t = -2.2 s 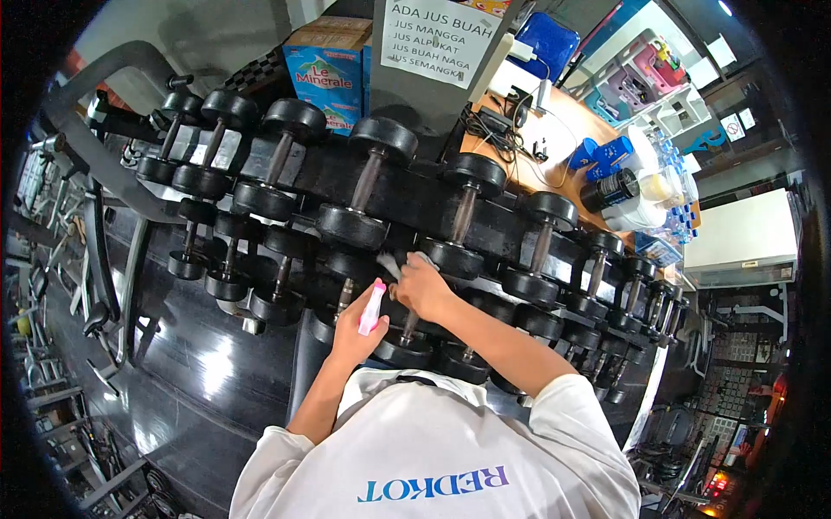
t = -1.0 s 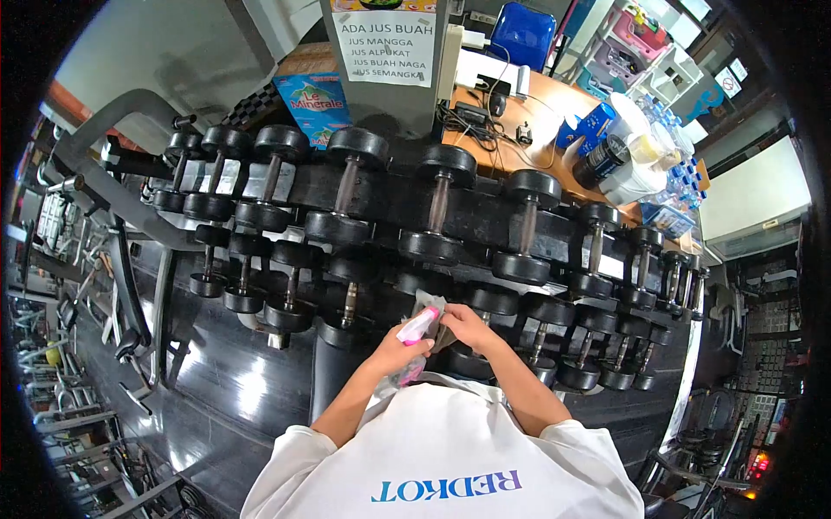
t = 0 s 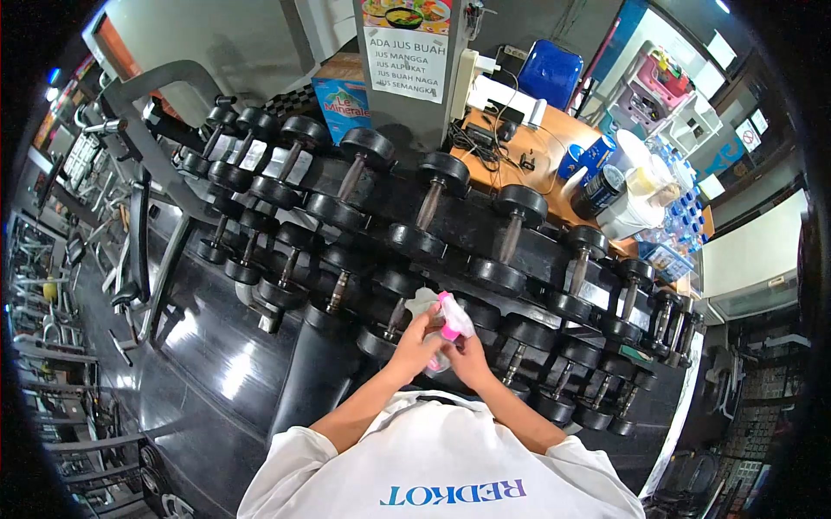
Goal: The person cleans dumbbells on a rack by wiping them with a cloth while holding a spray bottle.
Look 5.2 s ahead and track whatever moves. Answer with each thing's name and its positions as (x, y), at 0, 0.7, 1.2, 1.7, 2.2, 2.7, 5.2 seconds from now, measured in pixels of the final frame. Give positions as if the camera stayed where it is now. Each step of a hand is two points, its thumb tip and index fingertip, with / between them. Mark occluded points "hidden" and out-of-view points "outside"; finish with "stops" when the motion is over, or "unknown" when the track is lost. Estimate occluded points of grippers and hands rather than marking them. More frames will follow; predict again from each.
clear spray bottle with pink nozzle: (448, 331) (481, 338) (484, 342) (471, 336) (476, 350) (492, 368) (434, 346)
gray cleaning cloth: (423, 308) (398, 274) (410, 272) (394, 206) (439, 239) (439, 240) (330, 403)
left hand: (442, 332)/(436, 303) (388, 268)/(398, 266) (395, 254)/(411, 254) (400, 218)/(394, 211) (444, 260)/(448, 251) (452, 262)/(455, 252) (335, 391)/(346, 386)
right hand: (440, 343)/(444, 318) (479, 339)/(475, 329) (482, 343)/(480, 332) (470, 341)/(467, 329) (475, 350)/(477, 327) (486, 365)/(490, 344) (422, 336)/(431, 345)

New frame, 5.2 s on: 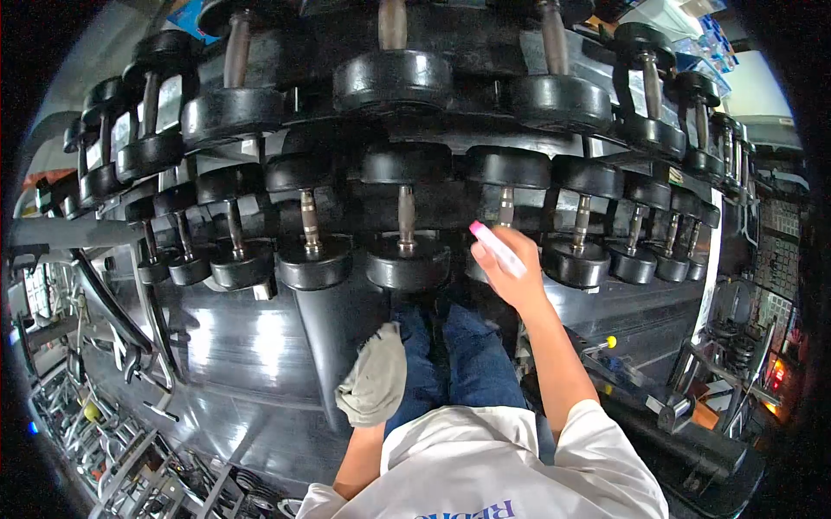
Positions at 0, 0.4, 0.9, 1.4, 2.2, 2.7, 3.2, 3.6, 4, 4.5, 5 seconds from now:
clear spray bottle with pink nozzle: (499, 253) (479, 222) (456, 280) (460, 294) (490, 292) (502, 273) (499, 268) (501, 268) (499, 271) (496, 274) (491, 278)
gray cleaning cloth: (374, 378) (388, 380) (376, 373) (358, 350) (444, 171) (420, 156) (436, 151) (444, 157) (454, 163) (439, 134) (361, 161)
left hand: (372, 359)/(383, 343) (383, 371)/(396, 352) (354, 359)/(368, 345) (376, 340)/(365, 317) (434, 144)/(421, 140) (388, 121)/(390, 116) (427, 148)/(420, 135) (420, 134)/(418, 136) (456, 165)/(449, 156) (426, 145)/(427, 136) (348, 150)/(356, 151)
right hand: (472, 245)/(490, 252) (452, 211)/(470, 219) (435, 279)/(448, 277) (438, 291)/(451, 292) (474, 275)/(477, 282) (486, 265)/(489, 267) (484, 267)/(484, 265) (485, 264)/(485, 263) (482, 265)/(483, 266) (480, 270)/(484, 272) (475, 271)/(479, 273)

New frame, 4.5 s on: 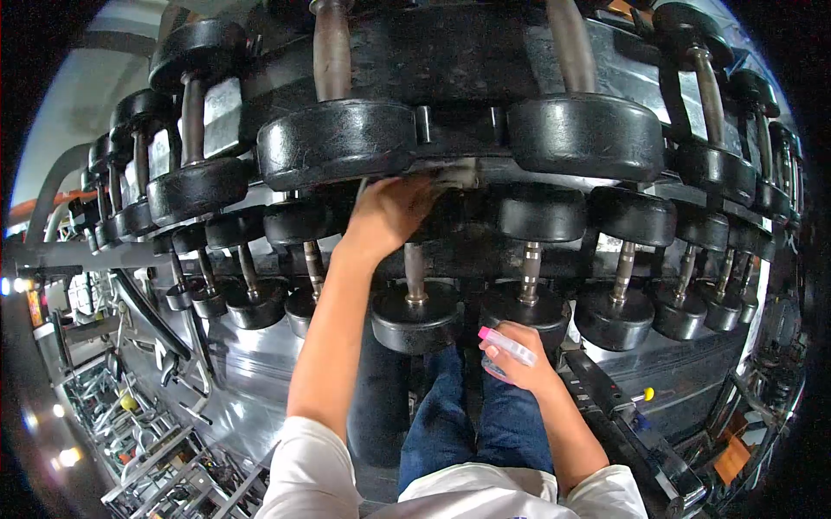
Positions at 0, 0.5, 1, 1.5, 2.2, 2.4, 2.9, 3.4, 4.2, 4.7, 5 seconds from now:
gray cleaning cloth: (439, 178) (363, 206) (394, 205) (453, 179) (448, 223) (432, 233) (357, 213) (405, 254) (443, 249) (414, 275) (400, 279)
left hand: (422, 194)/(426, 180) (344, 197)/(359, 192) (424, 222)/(420, 200) (436, 171)/(427, 166) (446, 249)/(459, 234) (384, 257)/(395, 235) (347, 218)/(375, 196) (400, 266)/(398, 264) (466, 247)/(454, 242) (414, 282)/(396, 261) (391, 295)/(382, 285)

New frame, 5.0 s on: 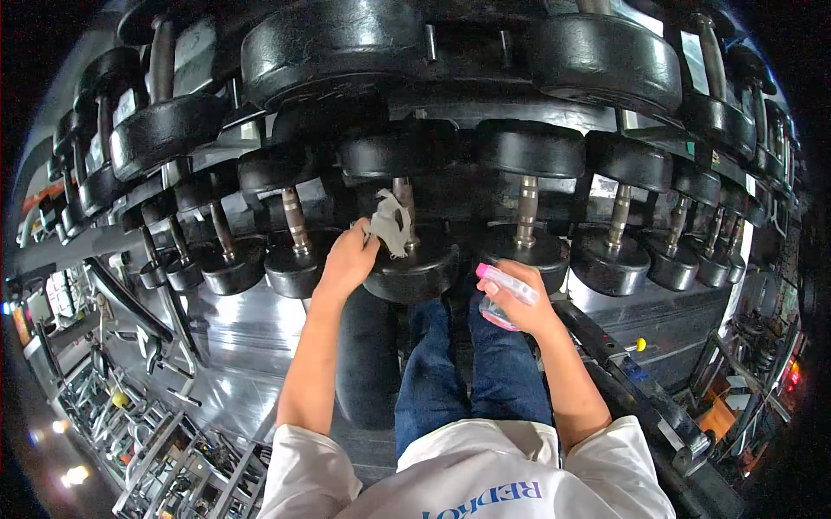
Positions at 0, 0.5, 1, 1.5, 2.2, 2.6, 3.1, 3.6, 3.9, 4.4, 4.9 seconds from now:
gray cleaning cloth: (388, 223) (429, 255) (372, 252) (387, 249) (390, 220) (370, 268) (357, 264) (368, 306) (403, 242) (407, 230) (404, 260)
left hand: (380, 240)/(369, 231) (452, 301)/(446, 288) (340, 278)/(336, 259) (388, 259)/(378, 241) (375, 238)/(372, 232) (375, 292)/(355, 278) (361, 260)/(383, 242) (403, 313)/(399, 289) (449, 258)/(442, 252) (462, 237)/(451, 232) (409, 306)/(419, 294)
right hand: (482, 282)/(495, 288) (485, 281)/(492, 284) (488, 278)/(488, 282) (486, 279)/(486, 283) (488, 278)/(488, 282) (487, 279)/(487, 280) (487, 275)/(486, 273) (489, 273)/(487, 270) (519, 263)/(501, 263) (520, 269)/(502, 272) (510, 268)/(498, 273)

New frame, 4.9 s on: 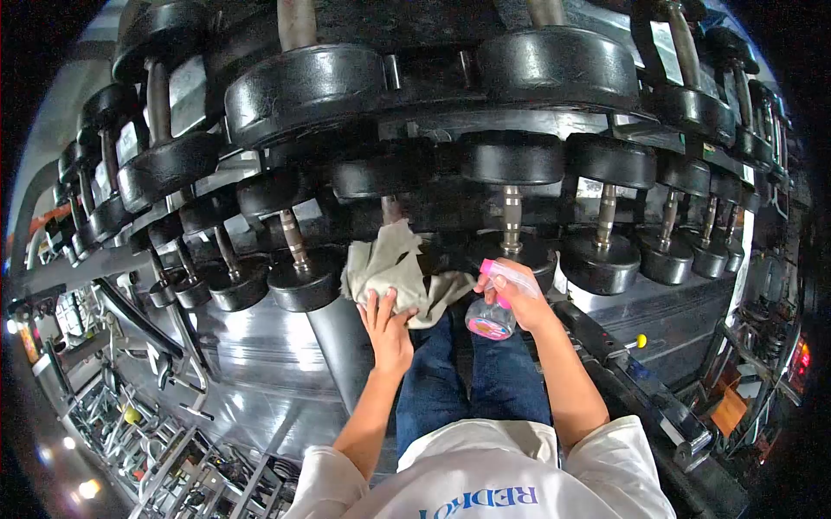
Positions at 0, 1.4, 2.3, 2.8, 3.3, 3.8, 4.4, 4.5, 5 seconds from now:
clear spray bottle with pink nozzle: (499, 301) (491, 308) (557, 318) (596, 291) (568, 341) (537, 385) (606, 395) (599, 393) (504, 372)
gray cleaning cloth: (396, 272) (397, 281) (416, 313) (469, 361) (479, 355) (506, 337) (589, 349) (584, 352) (531, 323)
left hand: (403, 315)/(411, 304) (391, 284)/(380, 265) (372, 320)/(386, 295) (466, 376)/(465, 351) (472, 375)/(467, 376) (504, 368)/(496, 357) (583, 387)/(583, 348) (566, 376)/(562, 345) (519, 365)/(501, 315)
right hand: (491, 276)/(481, 280) (499, 274)/(485, 272) (553, 287)/(543, 290) (581, 256)/(584, 266) (554, 330)/(561, 332) (523, 389)/(522, 378) (616, 415)/(582, 377) (607, 423)/(579, 376) (475, 414)/(524, 335)

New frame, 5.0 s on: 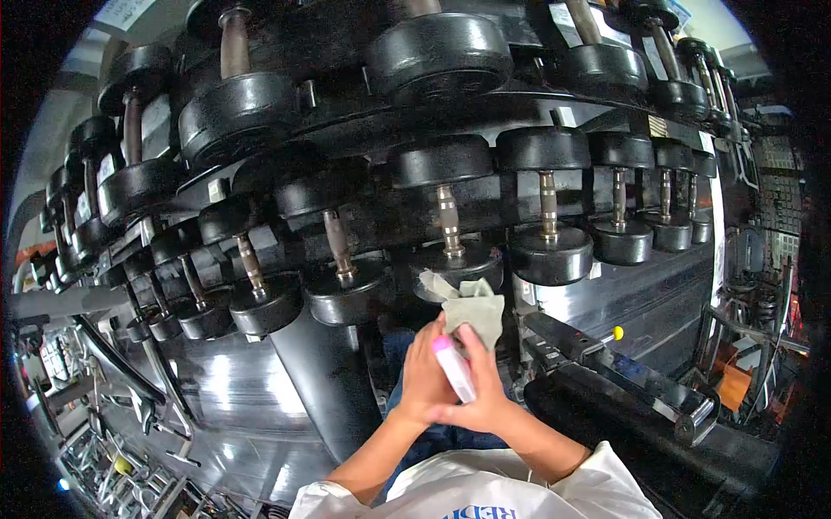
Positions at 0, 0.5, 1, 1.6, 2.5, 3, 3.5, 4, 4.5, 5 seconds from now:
clear spray bottle with pink nozzle: (453, 368) (401, 370) (387, 374) (403, 379) (411, 391) (408, 386) (407, 382) (426, 388) (431, 394) (413, 393)
gray cleaning cloth: (470, 311) (557, 206) (408, 159) (445, 164) (474, 153) (378, 156) (418, 178) (475, 193) (476, 210) (421, 211)
left hand: (473, 363)/(446, 314) (416, 383)/(405, 336) (399, 385)/(389, 343) (414, 387)/(408, 347) (432, 384)/(429, 360) (434, 378)/(428, 353) (429, 371)/(424, 349) (447, 385)/(445, 358) (451, 389)/(449, 362) (433, 388)/(428, 364)
right hand: (426, 413)/(465, 324) (560, 224)/(592, 197) (408, 185)/(387, 167) (390, 171)/(377, 163) (441, 107)/(448, 98) (379, 144)/(378, 144) (436, 232)/(417, 215) (485, 177)/(489, 169) (487, 194)/(481, 185) (414, 207)/(411, 192)

